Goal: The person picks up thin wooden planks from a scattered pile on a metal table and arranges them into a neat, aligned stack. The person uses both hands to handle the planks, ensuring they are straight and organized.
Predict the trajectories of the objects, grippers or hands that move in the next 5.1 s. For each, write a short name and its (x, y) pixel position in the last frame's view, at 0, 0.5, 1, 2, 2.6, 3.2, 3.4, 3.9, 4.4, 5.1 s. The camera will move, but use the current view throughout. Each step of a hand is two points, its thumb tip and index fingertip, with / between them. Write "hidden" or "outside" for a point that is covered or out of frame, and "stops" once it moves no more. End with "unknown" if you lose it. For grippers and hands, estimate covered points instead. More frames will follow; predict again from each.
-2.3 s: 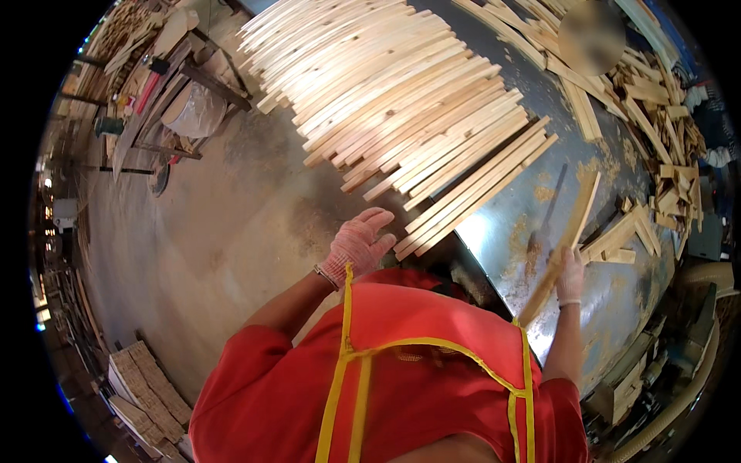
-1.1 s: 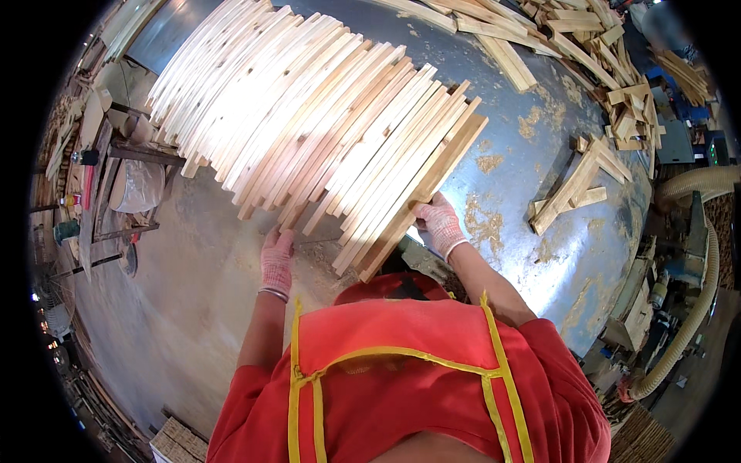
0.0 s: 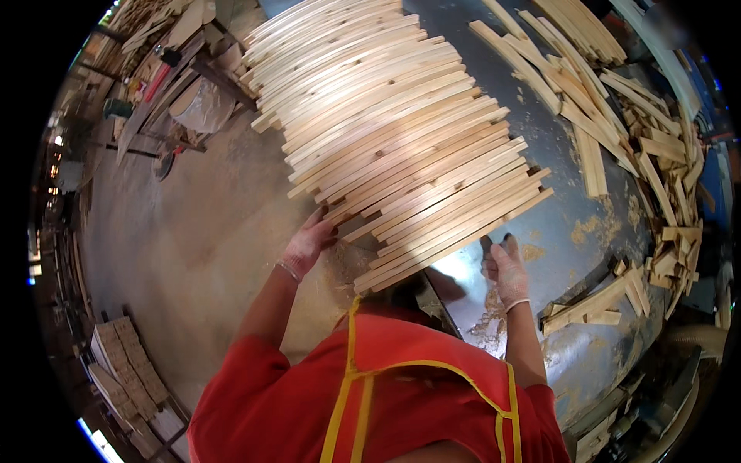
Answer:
bundle of thin planks: (446, 208) (468, 214) (483, 222) (452, 218) (436, 213) hidden hidden hidden hidden hidden
left hand: (328, 220)/(325, 207) (385, 250)/(375, 235) (482, 209)/(463, 181) (375, 198)/(395, 183) (309, 212)/(315, 187) (268, 159)/(262, 142) (260, 137)/(257, 130) (275, 116)/(280, 117) (284, 118)/(288, 121) (276, 129)/(280, 130)
right hand: (491, 246)/(502, 232) (499, 236)/(508, 227) (524, 235)/(525, 233) (473, 277)/(489, 261) (450, 257)/(458, 244) (431, 201)/(451, 180) (400, 171)/(425, 154) (384, 178)/(410, 155) (382, 181)/(410, 158) (375, 174)/(404, 153)

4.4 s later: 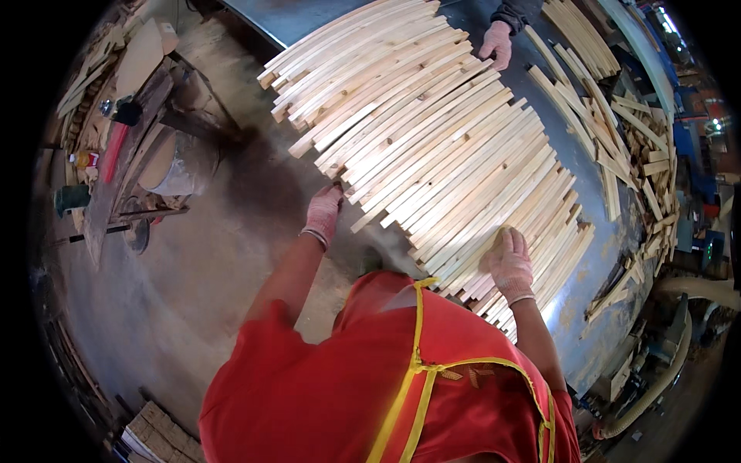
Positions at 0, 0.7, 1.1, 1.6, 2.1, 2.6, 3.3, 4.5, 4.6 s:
large row of aligned planks: (440, 162) (440, 162) (440, 162) (482, 203) (478, 201) (459, 158) (394, 101) (404, 80) (404, 80)
thin wooden plank: hidden hidden hidden hidden hidden hidden (488, 171) (580, 136) (580, 162)
left hand: (339, 185)/(343, 186) (332, 200)/(335, 199) (330, 210)/(333, 209) (350, 201)/(343, 192) (412, 238)/(410, 246) (388, 194)/(379, 203) (303, 87)/(303, 99) (513, 186)/(518, 152) (527, 197)/(536, 164)
right hand: (489, 257)/(507, 231) (487, 254)/(505, 229) (539, 275)/(556, 270) (532, 288)/(536, 288) (530, 290)/(534, 293) (519, 265)/(522, 265) (469, 177)/(480, 180) (541, 173)/(527, 163) (551, 188)/(540, 176)

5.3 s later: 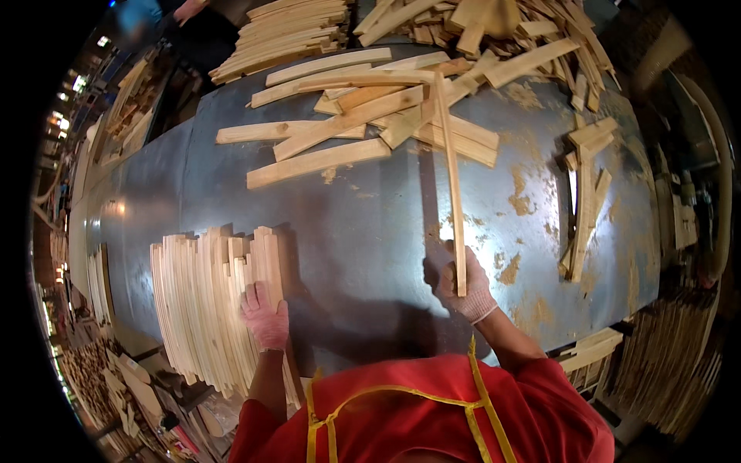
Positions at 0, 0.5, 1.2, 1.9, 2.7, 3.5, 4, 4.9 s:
thin wooden plank: hidden (361, 119) (386, 165) (323, 286) (285, 298) hidden hidden hidden
long pale plank: (318, 163) (318, 163) (318, 163) (318, 163) (350, 270) (289, 281) hidden hidden
wooden plank with a knot: (289, 131) (289, 131) (289, 131) (289, 131) (289, 131) (276, 129) (371, 52) hidden
pair of pale planks: (328, 72) (328, 72) (328, 72) (328, 72) (328, 72) (328, 72) (328, 72) (313, 116)
orange and pale plank pair: hidden (376, 82) (428, 119) (477, 251) stops
left hand: (282, 304)/(256, 281) (278, 303)/(262, 284) (282, 302)/(266, 286) (302, 343)/(277, 325) (304, 322)/(279, 301) (296, 323)/(287, 306) stops
right hand: (468, 243)/(448, 243) (454, 49)/(452, 52) (456, 155)/(469, 135) (322, 304)/(345, 289) (372, 304)/(381, 300) (331, 160)/(327, 134) (411, 89)/(401, 63) (331, 176)/(331, 141)

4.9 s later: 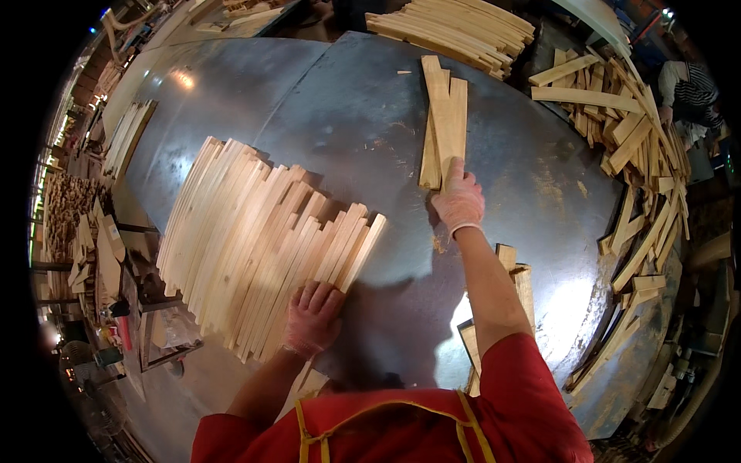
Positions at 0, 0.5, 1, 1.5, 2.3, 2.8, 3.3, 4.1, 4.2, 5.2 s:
pair of pale planks: (446, 125) (414, 277) (360, 305) (371, 305) (369, 307) (332, 288) (475, 329) hidden hidden hidden
dark-edged wooden plank: (470, 345) (470, 345) (470, 345) (470, 345) (434, 336) (354, 290) hidden hidden hidden hidden
thin wooden plank: hidden hidden hidden hidden hidden hidden (646, 272) (627, 214) (628, 214) (470, 325)
thin wooden plank: hidden hidden hidden hidden hidden hidden (624, 225) (624, 225) (629, 226) (574, 258)
left hand: (336, 317)/(341, 296) (345, 320)/(338, 293) (351, 329)/(346, 301) (364, 348)/(364, 321) (357, 366)/(346, 333) (321, 373)/(315, 342) (399, 358)/(400, 325) (433, 319)/(435, 291) (434, 319)/(435, 290) (414, 362)/(416, 337)
right hand: (447, 197)/(464, 165) (389, 358)/(419, 316) (386, 364)/(403, 334) (449, 366)/(465, 345) (434, 340)/(438, 319) (345, 331)/(361, 311) (415, 389)/(410, 372) (600, 235)/(616, 237) (600, 240)/(616, 239) (473, 383)/(486, 363)

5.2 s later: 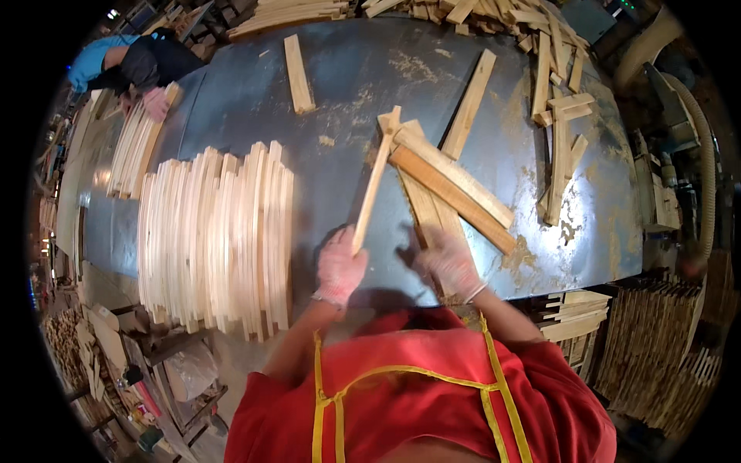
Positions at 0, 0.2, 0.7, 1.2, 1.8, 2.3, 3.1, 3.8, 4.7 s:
orange and pale plank pair: (454, 189) (446, 186) (419, 194) (327, 236) (336, 215) (331, 222) (265, 230) (498, 32) hidden
pair of yellowish planks: (431, 211) (431, 211) (431, 211) (431, 211) (431, 211) (418, 215) (302, 220) (302, 222) hidden
thin wooden plank: (376, 179) (306, 220) (290, 246) (290, 246) (290, 246) (290, 246) hidden hidden hidden
thin wooden plank: (469, 104) (469, 104) (469, 104) (469, 104) (469, 104) (469, 104) (469, 104) (469, 104) (383, 198)
left hand: (360, 253)/(350, 228) (306, 285)/(293, 261) (408, 238)/(405, 220) (327, 282)/(325, 272) (351, 286)/(323, 257) (339, 283)/(325, 258) (297, 295)/(281, 274) (348, 250)/(332, 229) (374, 285)/(358, 267)
right hand: (426, 245)/(429, 222) (467, 215)/(480, 179) (431, 202)/(413, 196) (334, 261)/(338, 245) (344, 257)/(342, 251) (427, 222)/(438, 196) (311, 269)/(316, 238) (489, 86)/(490, 85) (375, 243)/(378, 221)

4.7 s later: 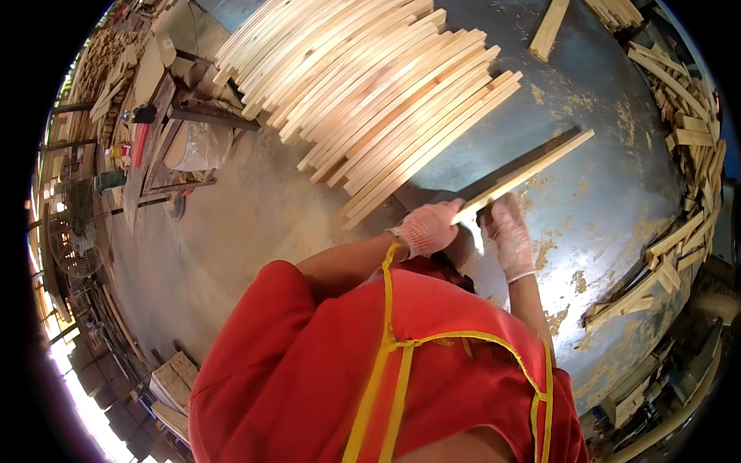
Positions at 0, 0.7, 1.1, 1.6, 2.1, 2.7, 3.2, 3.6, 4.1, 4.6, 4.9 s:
thin wooden plank: (521, 177) (451, 155) (455, 151) (464, 126) (464, 181) hidden hidden hidden hidden hidden hidden
few thin planks: (426, 145) (426, 145) (441, 141) (448, 118) (453, 153) (457, 133) hidden hidden hidden hidden hidden
thin wooden plank: hidden hidden hidden hidden hidden (632, 304) (616, 280) (618, 264) (547, 242) (448, 168) hidden
thin wooden plank: hidden hidden hidden hidden hidden hidden (652, 291) (639, 285) (556, 251) (456, 173) hidden
left hand: (459, 234)/(458, 205) (364, 220)/(365, 212) (385, 226)/(381, 205) (375, 228)/(376, 203) (390, 230)/(388, 209) (438, 237)/(452, 205) (548, 276)/(548, 266) (555, 274)/(555, 271) (470, 278)/(473, 258) (422, 246)/(429, 209) (445, 249)/(460, 217)
right hand: (497, 207)/(507, 191) (438, 178)/(452, 161) (432, 176)/(453, 163) (428, 163)/(434, 141) (449, 191)/(461, 178) (590, 246)/(600, 248) (611, 291)/(609, 285) (620, 286)/(624, 286) (529, 243)/(533, 236) (446, 192)/(455, 176) (586, 266)/(600, 252)

